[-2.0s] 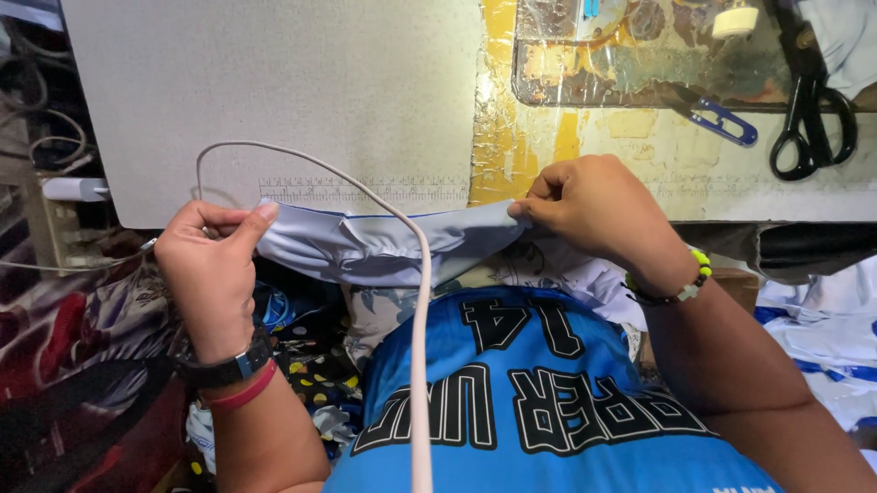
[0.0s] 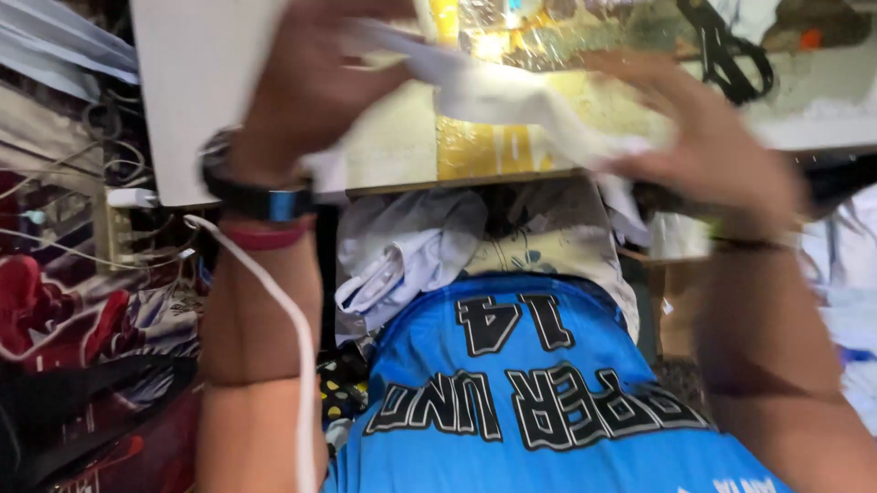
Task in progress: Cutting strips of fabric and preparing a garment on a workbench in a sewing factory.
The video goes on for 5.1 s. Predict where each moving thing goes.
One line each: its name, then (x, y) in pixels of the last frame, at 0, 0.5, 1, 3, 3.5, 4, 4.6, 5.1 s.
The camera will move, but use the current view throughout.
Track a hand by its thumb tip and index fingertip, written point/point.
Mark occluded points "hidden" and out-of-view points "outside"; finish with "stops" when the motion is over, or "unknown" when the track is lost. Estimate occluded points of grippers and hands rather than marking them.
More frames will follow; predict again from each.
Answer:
white fabric strip: (500, 93) (511, 86) (529, 37) outside (419, 67) (423, 49) (452, 113) (445, 115)
right hand: (599, 168)/(593, 66) (772, 218)/(762, 236) (824, 97)/(829, 114) (411, 112)/(409, 79) (491, 180)/(477, 172) (572, 146)/(578, 155) (620, 90)/(632, 70) (615, 109)/(610, 100)

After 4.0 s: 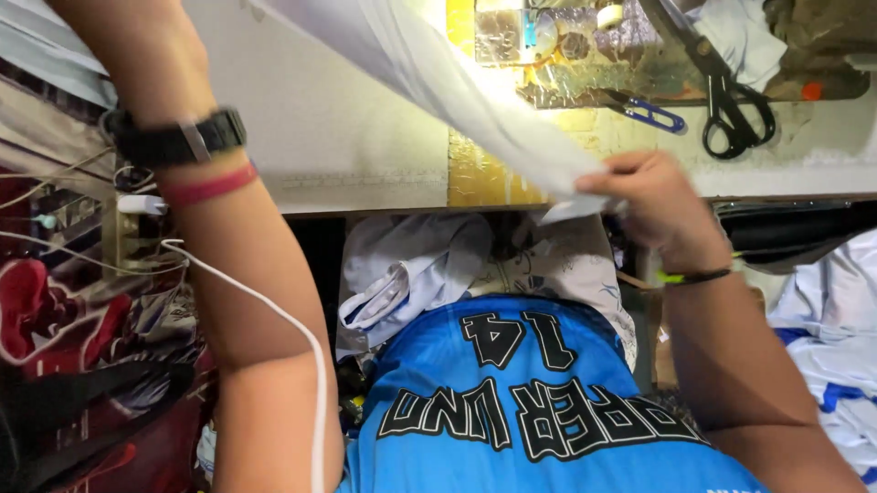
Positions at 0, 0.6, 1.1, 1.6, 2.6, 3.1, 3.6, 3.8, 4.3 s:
white fabric strip: (445, 89) (467, 144) (461, 145) (461, 143) (467, 147) (457, 140) stops
large black tailor's scissors: (717, 79) (717, 79) (717, 79) (717, 79) (717, 79) (736, 107) (699, 282) (560, 287) (546, 286)
left hand: (213, 19)/(184, 9) (288, 152)/(279, 132) (285, 149)/(290, 143) (276, 146)/(265, 152) (287, 161)/(278, 145) (289, 161)/(279, 148) (288, 162)/(279, 150) (261, 146)/(270, 128) (282, 154)/(285, 138)
right hand: (581, 182)/(585, 191) (628, 130)/(640, 111) (622, 147)/(617, 138) (653, 133)/(652, 134) (643, 143)/(644, 145) (748, 146)/(754, 123) (701, 318)/(714, 338) (598, 353)/(604, 365) (580, 352)/(587, 360)

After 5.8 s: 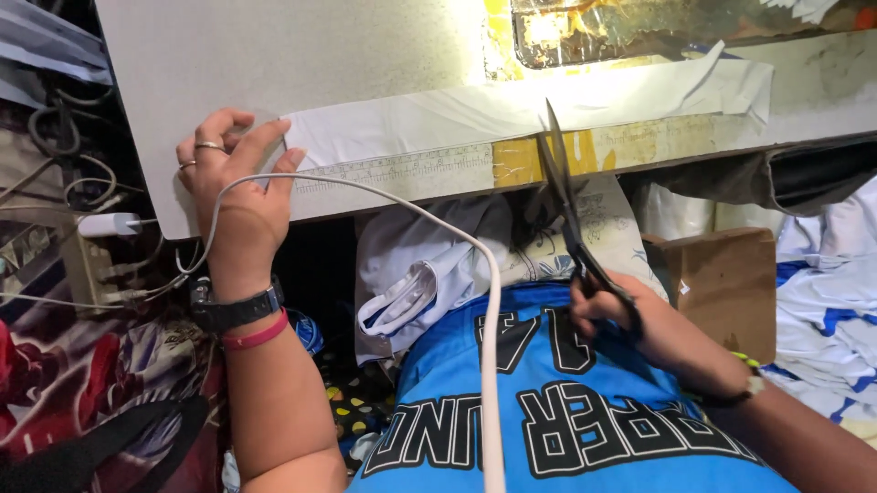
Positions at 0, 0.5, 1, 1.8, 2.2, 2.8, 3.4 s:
white fabric strip: (514, 110) (514, 110) (514, 110) (514, 110) (404, 136) (403, 141) (406, 130)
white fabric offcut: hidden hidden hidden (639, 91) (639, 91) (573, 210) hidden
large black tailor's scissors: (574, 240) (549, 220) (550, 220) (757, 152) (799, 54) (807, 46) (807, 46)
blue thread snips: (713, 53) (713, 53) (713, 53) (713, 53) (713, 53) (713, 53) outside
left hand: (298, 151)/(288, 134) (297, 151)/(288, 135) (298, 150)/(288, 133) (284, 150)/(274, 125) (511, 116)/(505, 107) (492, 100)/(482, 94) (500, 108)/(493, 106)
right hand: (580, 308)/(579, 312) (541, 286)/(539, 288) (534, 274)/(543, 285) (727, 214)/(743, 228) (786, 105)/(818, 93) (619, 200)/(613, 196) outside

